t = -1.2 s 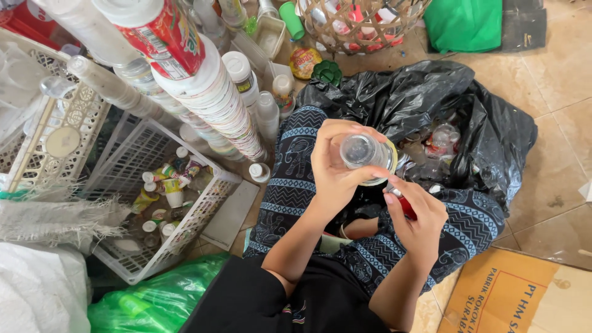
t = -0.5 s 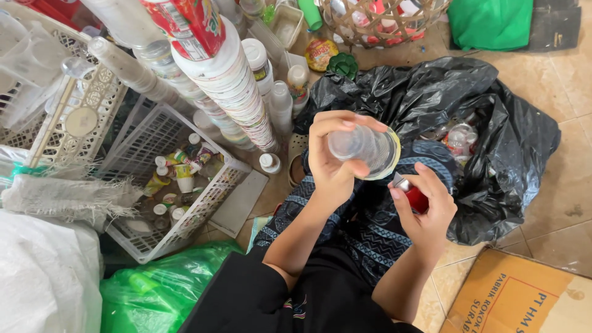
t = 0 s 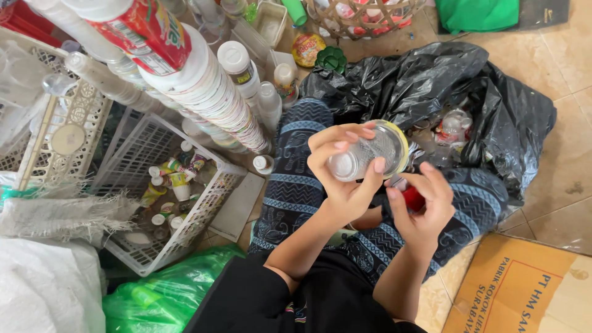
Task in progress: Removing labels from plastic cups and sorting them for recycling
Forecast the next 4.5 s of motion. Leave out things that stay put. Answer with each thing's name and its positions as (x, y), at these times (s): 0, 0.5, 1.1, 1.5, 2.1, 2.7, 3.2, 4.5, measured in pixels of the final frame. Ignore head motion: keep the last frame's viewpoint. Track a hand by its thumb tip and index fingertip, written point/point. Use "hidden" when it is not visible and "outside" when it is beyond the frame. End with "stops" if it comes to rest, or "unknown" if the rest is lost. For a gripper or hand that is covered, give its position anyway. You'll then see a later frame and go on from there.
clear plastic cup with yellow rim: (370, 154) (368, 178) (358, 170) (348, 165) (356, 167) (372, 170) (363, 159) (366, 139)
small red cutter: (410, 193) (414, 192) (401, 200) (401, 201) (406, 204) (412, 197) (409, 190) (378, 159)
left hand: (384, 161)/(348, 144) (387, 185)/(347, 194) (376, 158)/(334, 167) (359, 149)/(317, 146) (372, 152)/(336, 137) (392, 164)/(369, 160) (381, 150)/(353, 148) (368, 137)/(362, 121)
right hand: (388, 188)/(401, 178) (396, 186)/(410, 173) (383, 195)/(399, 182) (381, 196)/(398, 172) (387, 203)/(411, 173) (397, 188)/(412, 170) (394, 185)/(407, 175) (378, 132)/(383, 129)

